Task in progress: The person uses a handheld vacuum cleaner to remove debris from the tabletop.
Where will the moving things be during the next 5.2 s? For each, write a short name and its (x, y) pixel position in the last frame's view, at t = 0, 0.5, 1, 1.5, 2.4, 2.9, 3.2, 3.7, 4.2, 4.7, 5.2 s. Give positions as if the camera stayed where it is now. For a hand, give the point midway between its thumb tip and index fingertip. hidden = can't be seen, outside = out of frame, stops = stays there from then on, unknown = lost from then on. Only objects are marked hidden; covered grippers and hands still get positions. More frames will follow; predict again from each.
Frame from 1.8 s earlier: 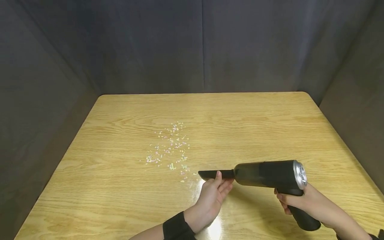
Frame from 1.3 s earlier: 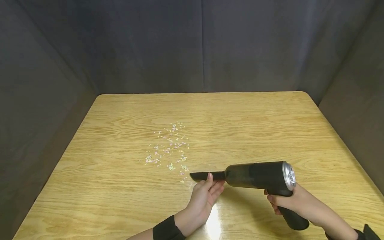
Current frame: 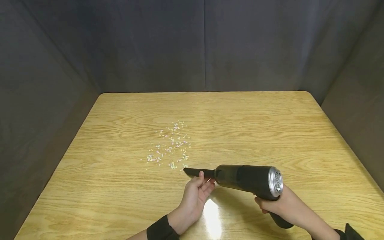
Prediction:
black handheld vacuum cleaner: (245, 179) (246, 180) (252, 176) (244, 175) (254, 175) (281, 185) (283, 187) (261, 175) (240, 165) (237, 164) (234, 164)
left hand: (205, 169) (204, 171) (211, 166) (206, 164) (214, 165) (231, 177) (233, 181) (218, 165) (204, 155) (202, 155) (199, 155)
right hand: (252, 191) (254, 193) (258, 191) (251, 189) (262, 189) unknown

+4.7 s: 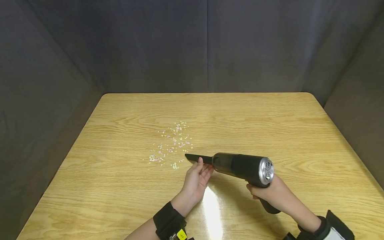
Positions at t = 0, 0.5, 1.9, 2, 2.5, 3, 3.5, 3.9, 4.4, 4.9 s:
black handheld vacuum cleaner: (239, 165) (236, 165) (228, 169) (227, 169) (234, 167) (241, 161) (235, 161) (245, 161) (238, 155) (231, 151)
left hand: (204, 156) (201, 156) (193, 161) (192, 162) (198, 156) (207, 151) (203, 150) (210, 150) (207, 144) (200, 142)
right hand: (245, 179) (242, 178) (236, 183) (234, 182) (240, 182) (245, 175) (240, 175) (248, 175) (242, 170) (235, 166)

